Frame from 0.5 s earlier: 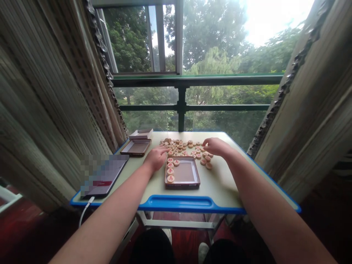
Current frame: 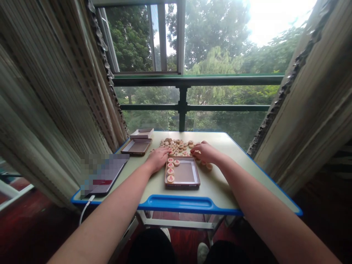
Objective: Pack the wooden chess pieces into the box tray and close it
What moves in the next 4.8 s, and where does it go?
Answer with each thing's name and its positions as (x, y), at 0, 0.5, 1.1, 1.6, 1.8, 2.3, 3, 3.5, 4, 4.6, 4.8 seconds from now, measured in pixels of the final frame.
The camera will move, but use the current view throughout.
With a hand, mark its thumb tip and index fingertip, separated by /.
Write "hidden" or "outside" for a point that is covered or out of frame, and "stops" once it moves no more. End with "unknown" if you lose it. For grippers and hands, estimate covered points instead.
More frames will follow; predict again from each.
left hand: (166, 154)/(171, 151) (164, 154)/(169, 151) (166, 152)/(169, 151) (167, 154)/(170, 152) (168, 154)/(169, 154) (167, 152)/(168, 150) (166, 153)/(168, 148) (168, 154)/(168, 153) (163, 146)/(165, 148) (157, 142)/(160, 145) (157, 142)/(160, 146)
right hand: (193, 153)/(191, 154) (191, 151)/(189, 152) (203, 151)/(199, 149) (198, 158)/(202, 160) (198, 158)/(201, 159) (200, 158)/(200, 158) (200, 159)/(200, 158) (191, 151)/(187, 150) (184, 144)/(181, 143) (179, 143)/(183, 142) (177, 141)/(181, 141)

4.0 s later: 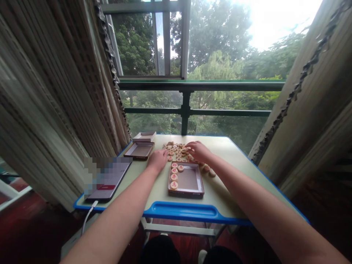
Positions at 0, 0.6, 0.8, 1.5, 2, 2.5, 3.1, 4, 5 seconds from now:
round wooden chess piece with red character: hidden hidden hidden (181, 152) (184, 154) (183, 154) (186, 154) (182, 167) (181, 170)
left hand: (167, 151)/(168, 152) (160, 147)/(163, 149) (161, 147)/(163, 150) (180, 154)/(179, 151) (183, 156)/(182, 152) (183, 156)/(183, 151) (185, 153)/(184, 153) (168, 147)/(169, 154) (169, 143)/(170, 151)
right hand: (187, 149)/(184, 148) (182, 147)/(186, 146) (180, 145)/(184, 145) (183, 155)/(180, 153) (183, 157)/(183, 153) (186, 158)/(182, 153) (186, 156)/(185, 151) (181, 169)/(181, 165) (206, 154)/(205, 154)

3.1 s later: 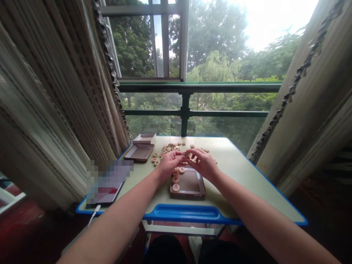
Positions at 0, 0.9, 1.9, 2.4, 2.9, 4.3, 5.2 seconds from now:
round wooden chess piece with red character: (186, 155) (183, 168) (183, 171) stops
left hand: (187, 155)/(186, 155) (169, 149)/(170, 156) (170, 145)/(171, 153) (156, 143)/(160, 144) (155, 156)/(160, 152) (178, 154)/(172, 151) (175, 160)/(175, 158)
right hand: (188, 158)/(186, 153) (182, 171)/(183, 167) (206, 155)/(206, 155) (200, 155)/(199, 154) (202, 154)/(199, 155) (191, 162)/(187, 160) (203, 156)/(202, 161)

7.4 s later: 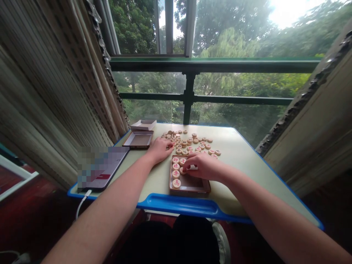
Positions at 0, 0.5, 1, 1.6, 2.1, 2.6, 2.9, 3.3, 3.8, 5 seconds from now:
round wooden chess piece with red soldier character: (173, 145) (174, 145) (184, 148) (183, 161) (182, 169) stops
round wooden chess piece with red soldier character: hidden hidden hidden hidden hidden hidden hidden (192, 153) (195, 151) (186, 179)
left hand: (173, 148)/(173, 147) (174, 147)/(174, 146) (184, 154)/(186, 144) (172, 143)/(178, 142) (170, 145)/(175, 144) (170, 146)/(175, 146) (169, 147)/(173, 148) (169, 147)/(173, 148) (168, 148)/(173, 148) (170, 151)/(175, 152)
right hand: (189, 171)/(183, 173) (191, 164)/(185, 162) (186, 153)/(184, 148) (188, 165)/(185, 161) (186, 171)/(184, 170) (197, 150)/(193, 146) (196, 150)/(195, 150) (190, 153)/(193, 152) (194, 152)/(196, 151) (192, 178)/(190, 176)

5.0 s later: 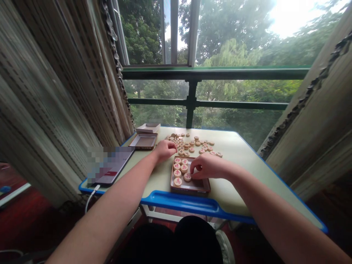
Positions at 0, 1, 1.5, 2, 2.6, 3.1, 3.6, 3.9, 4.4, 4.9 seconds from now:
left hand: (173, 151)/(177, 152) (174, 151)/(177, 153) (173, 149)/(175, 149) (173, 142)/(172, 137) (179, 144)/(179, 142) (189, 142)/(189, 146) (186, 144)/(187, 145) stops
right hand: (193, 177)/(192, 175) (189, 177)/(192, 175) (192, 166)/(193, 166) (206, 144)/(211, 143) (197, 145)/(194, 142) (192, 147)/(191, 145) (196, 147)/(191, 146) (192, 146)/(189, 147) (193, 145)/(193, 145) (191, 140)/(192, 145)

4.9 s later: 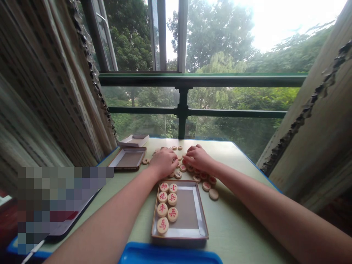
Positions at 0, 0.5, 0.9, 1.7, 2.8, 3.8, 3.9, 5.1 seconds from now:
left hand: (178, 159)/(178, 161) (178, 161)/(182, 164) (182, 160)/(183, 160) (183, 160)/(180, 164) (182, 161)/(182, 162) (185, 163)/(181, 157) (184, 162)/(180, 157) (180, 157)/(178, 158)
right hand: (183, 156)/(185, 162) (187, 155)/(186, 156) (185, 158)/(186, 157) (185, 154)/(187, 157) (192, 151)/(194, 152) (188, 155)/(189, 156) (188, 155)/(189, 155) (192, 161)/(191, 157)

